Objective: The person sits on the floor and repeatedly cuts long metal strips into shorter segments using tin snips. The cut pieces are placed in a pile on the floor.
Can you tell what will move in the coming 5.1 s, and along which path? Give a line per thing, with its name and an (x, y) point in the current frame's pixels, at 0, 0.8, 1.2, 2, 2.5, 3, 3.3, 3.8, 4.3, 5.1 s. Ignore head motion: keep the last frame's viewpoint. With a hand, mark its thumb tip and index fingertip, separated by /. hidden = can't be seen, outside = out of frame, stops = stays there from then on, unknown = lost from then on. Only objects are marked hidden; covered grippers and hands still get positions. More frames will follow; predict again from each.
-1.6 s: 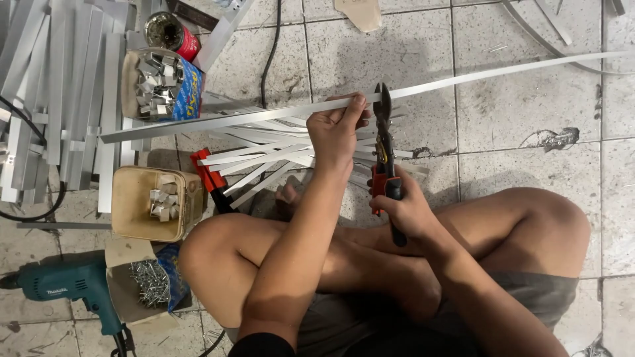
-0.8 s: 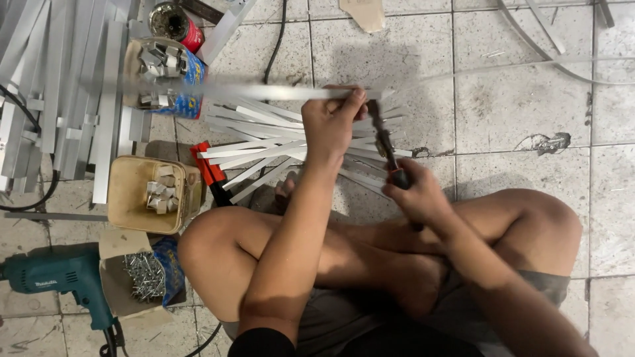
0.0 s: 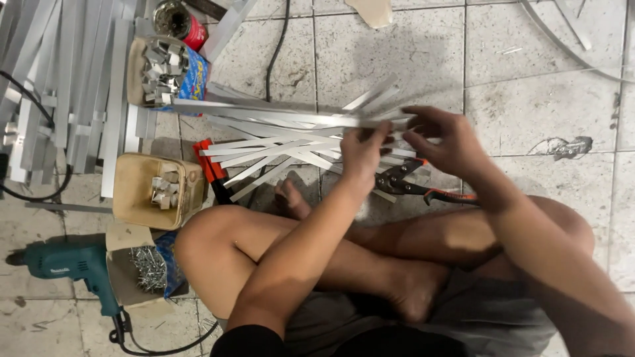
long metal strip: (486, 87) (483, 91) (479, 84) (528, 94) (522, 113) (532, 89) (512, 88) (507, 89) (493, 95) (490, 91)
short metal strip: (283, 116) (309, 126) (378, 129) (376, 134) (387, 129) (431, 92) (422, 79) (410, 80) (392, 82) (365, 89)
left hand: (391, 122)/(387, 129) (376, 122)/(377, 119) (369, 137)/(365, 131) (370, 147)/(367, 135) (328, 152)/(327, 141) (296, 121)/(300, 102) (288, 97)/(290, 91) (266, 90)/(281, 88) (264, 92)/(265, 81) (244, 101)/(235, 91)
right hand: (402, 138)/(401, 111) (407, 110)/(408, 109) (432, 103)/(435, 99) (440, 114)/(441, 109) (463, 114)/(462, 111) (557, 62)/(553, 62) (553, 64)/(548, 68) (543, 64)/(538, 67) (516, 68)/(513, 71) (475, 83)/(479, 71)

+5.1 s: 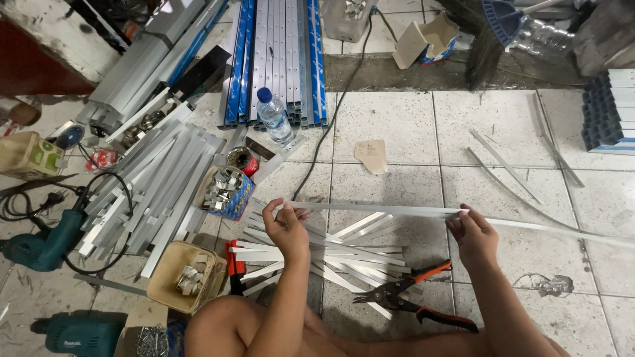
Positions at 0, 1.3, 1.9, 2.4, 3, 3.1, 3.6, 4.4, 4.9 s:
long metal strip: (461, 215) (461, 220) (469, 217) (461, 213) (439, 208) (433, 207) (431, 207) (431, 207) (437, 204)
short metal strip: (375, 208) (370, 213) (379, 212) (372, 209) (368, 204) (366, 203) (363, 203) (364, 203) (359, 201)
right hand: (461, 213)/(463, 205) (457, 218)/(463, 222) (466, 218)/(470, 219) (461, 215)/(464, 214) stops

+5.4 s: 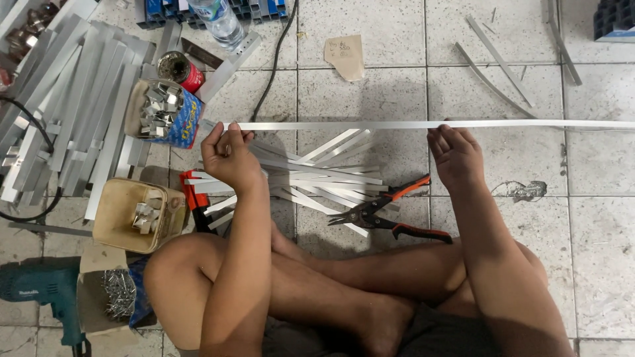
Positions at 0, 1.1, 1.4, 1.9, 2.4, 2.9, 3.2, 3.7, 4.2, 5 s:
long metal strip: (429, 125) (437, 130) stops
right hand: (446, 127)/(451, 132) (441, 132)/(441, 137) stops

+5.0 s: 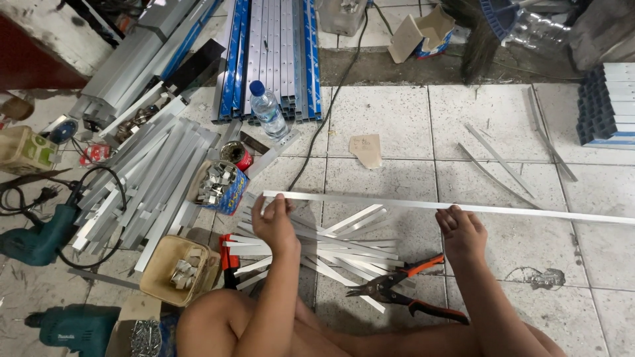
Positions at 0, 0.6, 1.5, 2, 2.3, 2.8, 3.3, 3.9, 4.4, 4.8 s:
tin snips with orange and black handles: (392, 289) (392, 289) (392, 289) (392, 289) (410, 282) (409, 258) (399, 248) (408, 242) (449, 252) (448, 251)
long metal strip: (449, 206) (440, 208) (455, 207) (415, 200) (385, 189) (386, 189) (394, 192) (465, 176) (465, 176) hidden
short metal strip: (354, 199) (332, 201) (333, 199) (297, 192) (274, 184) (280, 196) (284, 200) (285, 201) (303, 230) (313, 232)
left hand: (281, 196)/(264, 196) (424, 213)/(413, 202) (429, 204)/(424, 204) (385, 201)/(382, 196) (369, 191)/(364, 186) (376, 192)/(373, 188) (378, 195)/(374, 191) (380, 196)/(377, 193) (377, 219)/(377, 221) (390, 227)/(388, 234)
right hand: (454, 207)/(455, 212) (441, 208)/(444, 216) (435, 207)/(433, 214) (421, 307)/(412, 247) (435, 295)/(426, 264) (377, 286)/(388, 287) (381, 281)/(386, 279) (394, 279)/(402, 274) (466, 280)/(475, 243) (394, 234)/(394, 219)

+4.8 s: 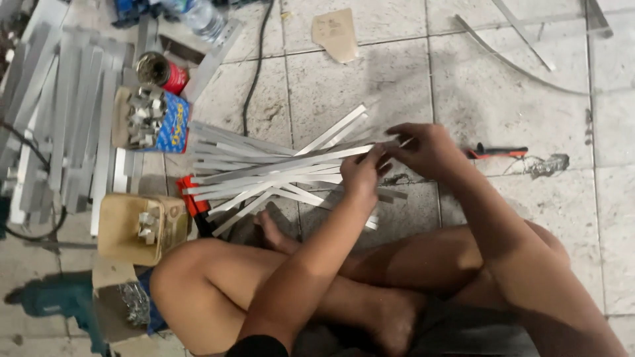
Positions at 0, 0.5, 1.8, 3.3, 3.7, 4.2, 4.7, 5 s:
long metal strip: hidden hidden outside (410, 102) (412, 104) (414, 105) (435, 95) (460, 97)
short metal strip: (293, 162) (286, 165) (344, 155) (375, 91) (374, 101) (372, 102) (350, 92) (359, 92)
left hand: (384, 142)/(381, 149) (396, 116)/(384, 127) (299, 165)/(312, 154) (272, 106)/(281, 110) (262, 103)/(275, 92) (263, 114)/(273, 94) (246, 102)/(265, 94) (252, 102)/(269, 93)
right hand: (389, 150)/(388, 131) (403, 140)/(402, 134) (519, 83)/(510, 89) (498, 88)/(491, 90) (496, 90)/(494, 95) (492, 90)/(489, 95) (463, 104)/(462, 103) (474, 92)/(468, 101)

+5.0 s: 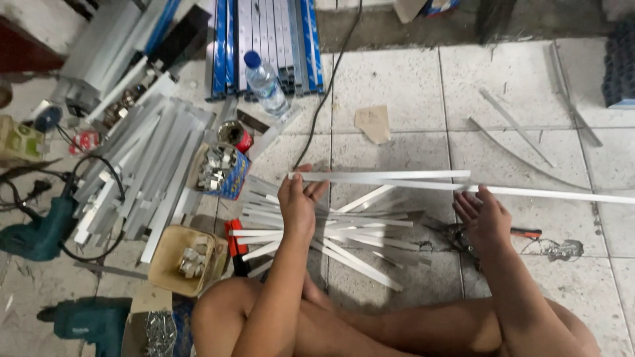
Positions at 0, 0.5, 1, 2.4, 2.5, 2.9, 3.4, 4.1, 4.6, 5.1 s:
long metal strip: (464, 188) (474, 193) (474, 198) (482, 192) (483, 192) (439, 187) (421, 185) (425, 185) (427, 183) (435, 181)
short metal strip: (382, 175) (386, 182) (383, 189) (365, 182) (361, 182) (359, 183) (352, 182) stops
left hand: (295, 173)/(309, 167) (293, 180)/(307, 178) (291, 183)/(306, 179) (275, 178)/(262, 177) (271, 177)/(257, 176) (269, 182)/(258, 179) (264, 182)/(253, 179) stops
right hand: (480, 185)/(475, 193) (475, 183)/(465, 186) (481, 184)/(472, 192) (464, 188)/(462, 190) (464, 186)/(458, 188) (455, 183)/(452, 190) stops

